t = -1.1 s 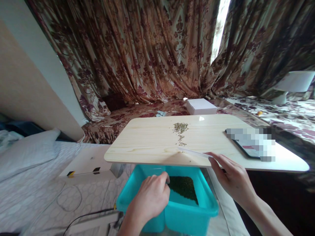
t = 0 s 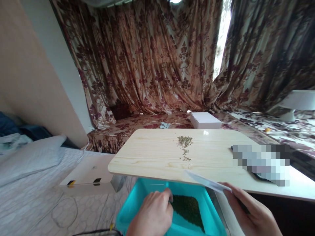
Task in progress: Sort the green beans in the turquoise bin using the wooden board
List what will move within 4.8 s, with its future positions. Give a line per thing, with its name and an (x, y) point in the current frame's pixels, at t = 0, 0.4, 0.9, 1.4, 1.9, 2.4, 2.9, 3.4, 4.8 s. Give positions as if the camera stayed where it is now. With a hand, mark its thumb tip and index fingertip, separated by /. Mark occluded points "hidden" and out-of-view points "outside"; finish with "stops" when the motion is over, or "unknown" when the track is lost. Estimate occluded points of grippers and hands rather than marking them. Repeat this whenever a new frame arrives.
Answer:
turquoise two-compartment bin: (170, 211) (171, 204) (174, 208) (174, 206) (174, 207) (175, 211) (175, 213) (175, 215) (174, 216)
white plastic scraper card: (208, 182) (203, 166) (207, 158) (203, 155) (202, 158) (202, 163) (201, 165) (200, 167) (207, 172)
right hand: (225, 194)/(219, 184) (215, 172)/(211, 170) (220, 162)/(215, 159) (215, 158)/(210, 156) (216, 161)/(211, 160) (215, 166)/(211, 164) (215, 168)/(212, 166) (215, 169)/(211, 167) (223, 179)/(220, 175)

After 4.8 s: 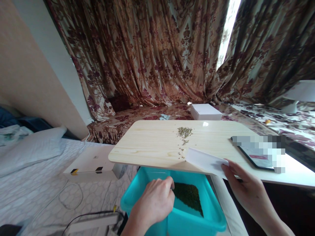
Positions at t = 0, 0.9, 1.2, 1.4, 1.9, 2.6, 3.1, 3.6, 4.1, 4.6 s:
turquoise two-compartment bin: (173, 201) (173, 200) (173, 199) (174, 199) (173, 198) (170, 191) (171, 192) (167, 192) (168, 196) (165, 198)
white plastic scraper card: (206, 161) (205, 157) (207, 157) (206, 158) (206, 158) (199, 152) (196, 155) (194, 164) (194, 149) (191, 155)
left hand: (168, 189)/(173, 191) (167, 188)/(173, 190) (168, 188)/(173, 190) (168, 188)/(173, 190) (167, 188)/(173, 190) (165, 189)/(172, 189) (164, 189)/(171, 189) (162, 188)/(168, 188) (162, 186)/(168, 187) (160, 185)/(166, 186)
right hand: (222, 168)/(219, 163) (219, 162)/(216, 159) (221, 162)/(218, 158) (221, 162)/(217, 158) (222, 163)/(218, 160) (214, 155)/(207, 151) (212, 160)/(206, 156) (209, 169)/(206, 165) (207, 152)/(203, 150) (205, 159)/(201, 157)

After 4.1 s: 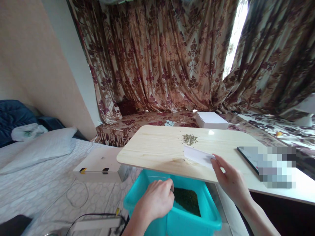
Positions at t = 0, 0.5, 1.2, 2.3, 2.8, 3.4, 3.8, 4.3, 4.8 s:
turquoise two-compartment bin: (173, 201) (170, 203) (173, 208) (197, 217) (202, 219) (194, 215) (171, 207) stops
white plastic scraper card: (199, 157) (196, 162) (219, 170) (214, 162) (202, 181) (199, 167) (202, 155) (196, 154) (198, 158)
left hand: (167, 190)/(173, 192) (166, 189)/(171, 191) (169, 193)/(174, 194) (195, 210)/(198, 211) (199, 213)/(201, 212) (189, 208)/(193, 208) (168, 195)/(173, 197) (166, 193)/(171, 196) (165, 193)/(171, 196)
right hand: (212, 160)/(208, 158) (210, 167)/(206, 165) (237, 179)/(234, 174) (228, 168)/(224, 166) (220, 186)/(214, 183) (215, 173)/(209, 169) (214, 159)/(209, 157) (208, 157)/(203, 155) (213, 163)/(206, 160)

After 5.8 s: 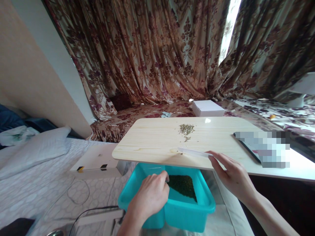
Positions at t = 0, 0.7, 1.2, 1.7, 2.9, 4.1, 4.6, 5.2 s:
turquoise two-compartment bin: (167, 195) (166, 195) (164, 195) (163, 195) (202, 203) (184, 199) stops
white plastic scraper card: (194, 152) (194, 152) (191, 151) (191, 172) (195, 148) (201, 134) (203, 138) (201, 141)
left hand: (162, 182)/(168, 184) (161, 181)/(167, 182) (159, 181)/(166, 183) (159, 181)/(165, 182) (200, 197)/(201, 195) (178, 187)/(182, 189) stops
right hand: (211, 157)/(204, 154) (210, 157)/(204, 154) (206, 156)/(200, 153) (209, 172)/(199, 171) (209, 151)/(203, 150) (213, 134)/(209, 133) (216, 138)/(212, 138) (215, 141)/(210, 141)

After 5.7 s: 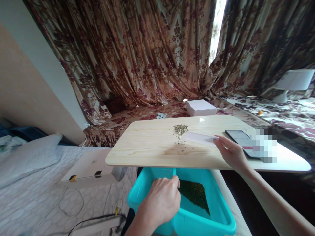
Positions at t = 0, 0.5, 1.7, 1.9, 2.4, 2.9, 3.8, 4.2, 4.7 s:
turquoise two-compartment bin: (180, 203) (180, 202) (179, 201) (180, 201) (179, 201) (172, 200) (169, 199) (171, 199) (172, 199)
white plastic scraper card: (200, 138) (200, 140) (205, 145) (204, 149) (201, 149) (195, 146) (197, 148) (196, 168) (201, 138)
left hand: (174, 187)/(179, 189) (174, 188)/(179, 189) (173, 187)/(179, 189) (173, 187)/(179, 188) (173, 187)/(178, 188) (167, 185)/(172, 186) (164, 184)/(170, 185) (165, 184)/(171, 185) (167, 184)/(172, 186)
right hand: (214, 140)/(210, 139) (213, 142)/(209, 141) (219, 146)/(215, 145) (220, 151)/(215, 150) (216, 152)/(211, 151) (209, 148)/(204, 147) (211, 149)/(206, 149) (212, 166)/(203, 164) (211, 137)/(209, 138)

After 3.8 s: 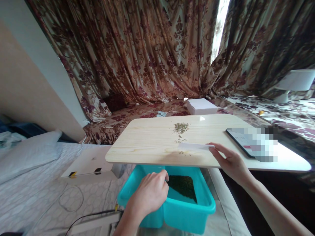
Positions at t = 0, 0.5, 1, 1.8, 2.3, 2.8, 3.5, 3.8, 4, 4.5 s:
turquoise two-compartment bin: (167, 196) (168, 196) (170, 196) (173, 193) (172, 192) (171, 193) (168, 194) stops
white plastic scraper card: (196, 147) (194, 166) (200, 137) (196, 140) (193, 140) (190, 141) (196, 144) stops
right hand: (210, 148)/(205, 147) (210, 165)/(202, 162) (211, 136)/(209, 137) (204, 139)/(203, 140) (202, 138)/(202, 139) (197, 138)/(198, 139) (204, 141)/(205, 142) (201, 140)/(202, 142) (204, 140)/(204, 141) (204, 140)/(204, 141)

